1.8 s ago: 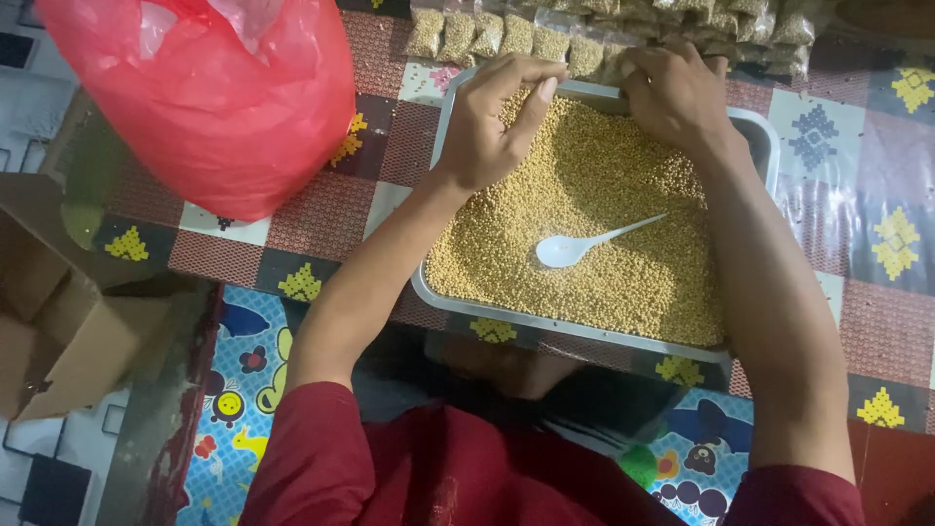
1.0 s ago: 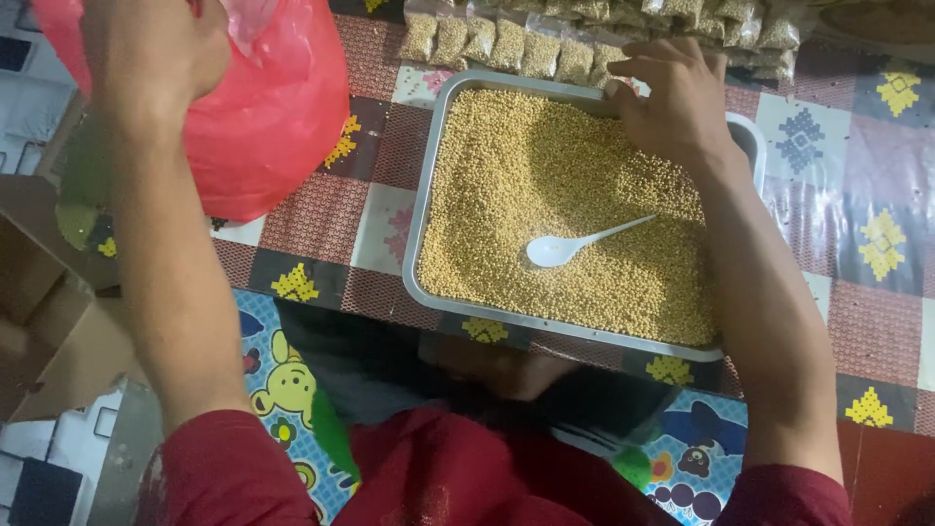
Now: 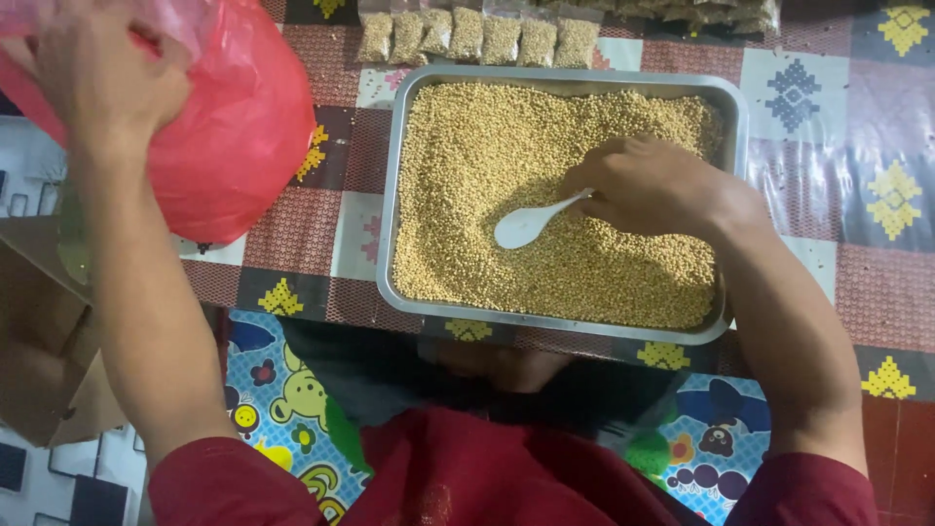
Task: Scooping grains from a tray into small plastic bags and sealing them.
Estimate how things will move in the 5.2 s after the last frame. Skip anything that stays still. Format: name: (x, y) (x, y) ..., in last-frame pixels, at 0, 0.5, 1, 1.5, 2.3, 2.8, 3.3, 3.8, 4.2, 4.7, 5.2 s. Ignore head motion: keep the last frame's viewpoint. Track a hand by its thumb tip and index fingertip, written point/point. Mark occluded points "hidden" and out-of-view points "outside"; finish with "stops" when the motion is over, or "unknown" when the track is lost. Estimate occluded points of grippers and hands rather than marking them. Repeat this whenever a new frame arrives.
white plastic spoon: (544, 215) (555, 202) (609, 150) (631, 148) (626, 158) (625, 157) (637, 144) (625, 144) (590, 179) (583, 169) (609, 132)
small clear plastic bag: hidden hidden (435, 46) (529, 95) (532, 153) (469, 121) (387, 79) (509, 101) (507, 103) (506, 116) (518, 139)
small clear plastic bag: hidden hidden (405, 111) (532, 146) (537, 151) hidden hidden hidden hidden hidden hidden
left hand: (153, 46)/(151, 34) (37, 33)/(71, 50) (398, 51)/(395, 48) (497, 99)/(509, 66) (522, 141)/(530, 144) (90, 14)/(95, 32) (363, 62)/(383, 42) (537, 127)/(525, 84) (528, 127)/(526, 71) (520, 119)/(526, 128) (524, 140)/(545, 109)
right hand: (583, 197)/(563, 194) (585, 185)/(569, 185) (648, 135)/(636, 135) (673, 136)/(663, 139) (676, 140)/(657, 144) (672, 144)/(657, 144) (698, 121)/(676, 138) (677, 120)/(665, 139) (624, 160)/(605, 166) (642, 159)/(614, 150) (670, 123)/(653, 107)

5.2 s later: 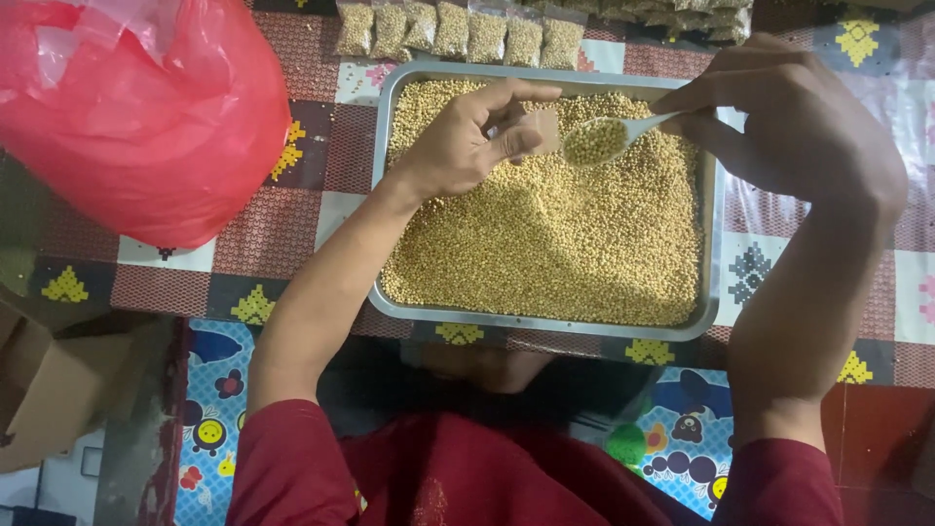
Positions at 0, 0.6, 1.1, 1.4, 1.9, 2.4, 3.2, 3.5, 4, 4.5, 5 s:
white plastic spoon: (625, 131) (612, 125) (602, 129) (597, 132) (593, 125) (616, 167) (578, 210) stops
small clear plastic bag: (529, 133) (524, 134) (525, 144) (525, 147) (528, 145) (527, 113) (536, 141) (530, 134) (535, 113) (540, 108) (543, 100)
left hand: (537, 135)/(558, 102) (547, 163)/(565, 112) (557, 174)/(556, 118) (558, 169)/(555, 127) (553, 155)/(546, 115) (519, 107)/(545, 57) (543, 149)/(565, 128) (549, 154)/(548, 148) (549, 143)/(559, 105) (545, 147)/(537, 156) (543, 132)/(543, 114)
right hand: (683, 125)/(668, 108) (662, 118)/(654, 99) (643, 114)/(645, 94) (645, 103)/(636, 94) (643, 81)/(636, 99) (651, 134)/(656, 130) (563, 141)/(565, 135) (580, 148)/(549, 133) (564, 112)/(572, 92) (568, 98)/(580, 87) (570, 91)/(582, 83)

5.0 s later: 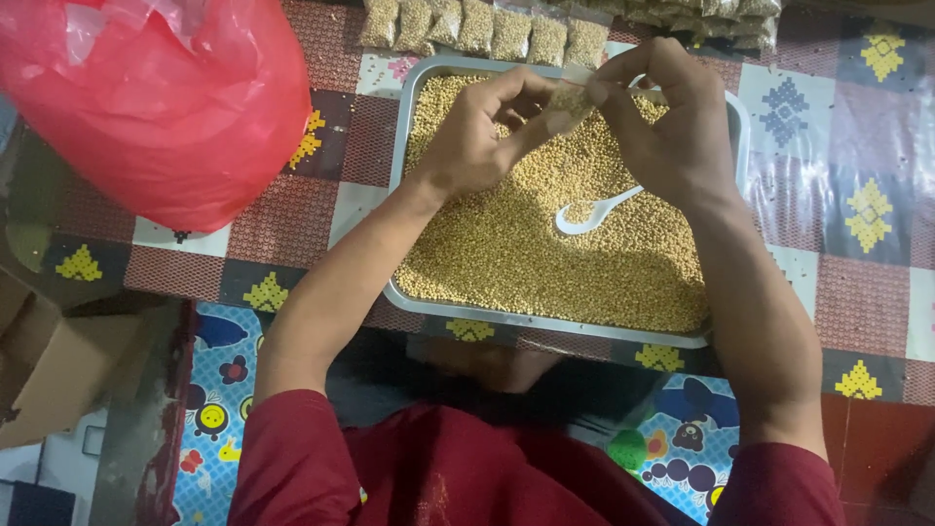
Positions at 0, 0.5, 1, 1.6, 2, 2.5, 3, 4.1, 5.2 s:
small clear plastic bag: (568, 99) (565, 106) (562, 106) (559, 119) (556, 124) (560, 116) (561, 95) hidden hidden
left hand: (567, 131)/(568, 113) (564, 131)/(570, 112) (570, 126)/(577, 105) (559, 123)/(561, 121) (560, 123)/(559, 127) (553, 112)/(555, 113) (555, 103)/(563, 88) (169, 56)/(148, 21) (147, 6)/outside
right hand: (595, 92)/(609, 84) (588, 95)/(598, 89) (587, 100)/(599, 90) (579, 116)/(589, 114) (579, 123)/(584, 119) (589, 112)/(593, 109) (575, 112)/(593, 90) outside (631, 204)/(617, 190)

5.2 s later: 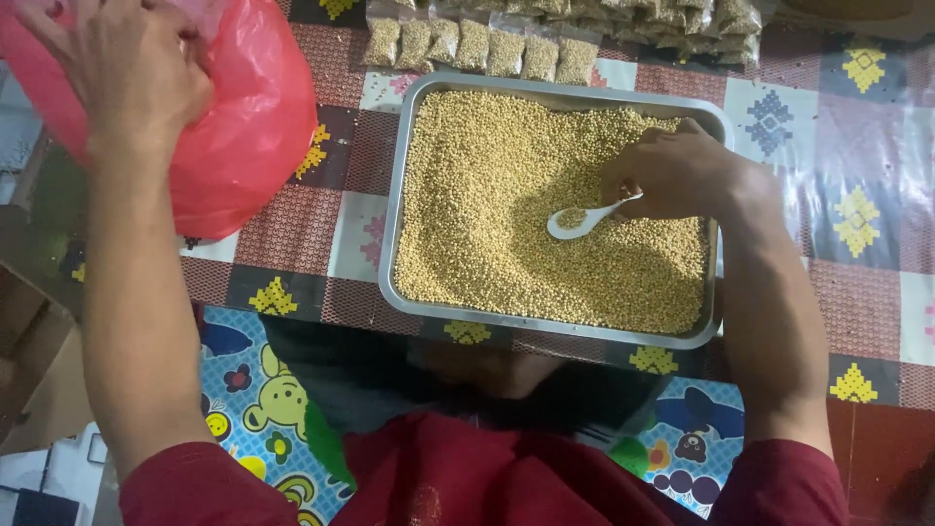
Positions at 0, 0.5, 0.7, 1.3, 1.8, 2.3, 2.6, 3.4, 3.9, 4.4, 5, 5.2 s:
white plastic spoon: (595, 215) (598, 198) (599, 198) (644, 154) (631, 169) (604, 190) (648, 137) (630, 116) (622, 106) (618, 152) (640, 133) (647, 105)
small clear plastic bag: hidden hidden hidden (423, 31) (561, 89) (563, 101) (560, 115) (557, 138) (564, 133) (558, 103) (551, 115) (553, 125)
right hand: (623, 211)/(609, 199) (626, 193)/(627, 182) (629, 191)/(626, 181) (685, 131)/(686, 151) (660, 147)/(653, 157) (638, 184)/(622, 169) (682, 137)/(672, 120) (653, 94)/(657, 106) (651, 79)/(643, 83) (639, 127)/(643, 123) (673, 117)/(678, 109) (677, 88)/(691, 78)

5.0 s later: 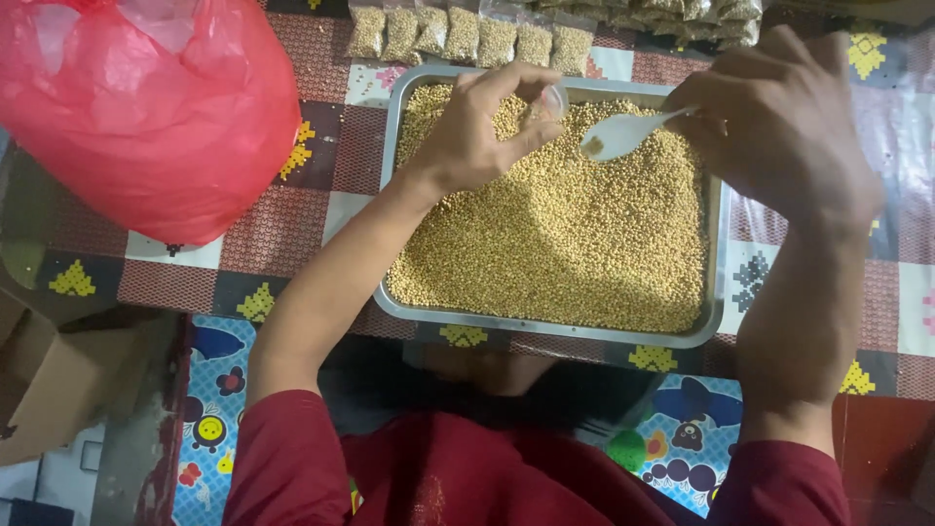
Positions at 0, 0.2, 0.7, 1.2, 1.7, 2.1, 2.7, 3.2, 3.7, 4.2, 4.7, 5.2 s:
white plastic spoon: (638, 127) (646, 98) (624, 116) (617, 147) (612, 101) (601, 192) (595, 220) stops
small clear plastic bag: (545, 108) (548, 119) (547, 113) (543, 113) (546, 127) (552, 116) (554, 122) (558, 114) (559, 108) (550, 119) stops
left hand: (561, 129)/(563, 85) (569, 140)/(567, 91) (562, 134)/(560, 85) (558, 129)/(554, 84) (570, 140)/(561, 99) (565, 135)/(562, 95) (579, 142)/(570, 97) (565, 132)/(570, 85) (561, 127)/(562, 100) (551, 112)/(552, 112) (548, 121)/(548, 120) (547, 119)/(547, 117)
right hand: (673, 108)/(678, 100) (678, 78)/(692, 67) (649, 84)/(661, 92) (654, 132)/(646, 121) (641, 67)/(651, 74) (632, 165)/(631, 166) (571, 140)/(578, 128) (595, 104)/(590, 107) (582, 103)/(590, 92) (569, 116)/(581, 109) stops

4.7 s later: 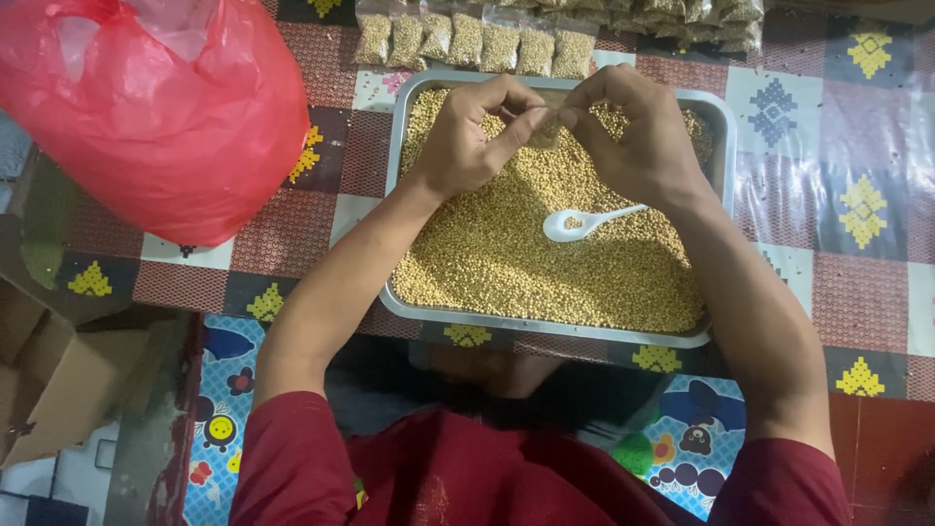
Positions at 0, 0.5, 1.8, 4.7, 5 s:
right hand: (569, 122)/(578, 115) (567, 123)/(575, 112) (558, 131)/(567, 121) (525, 177)/(555, 192) (539, 192)/(583, 203)

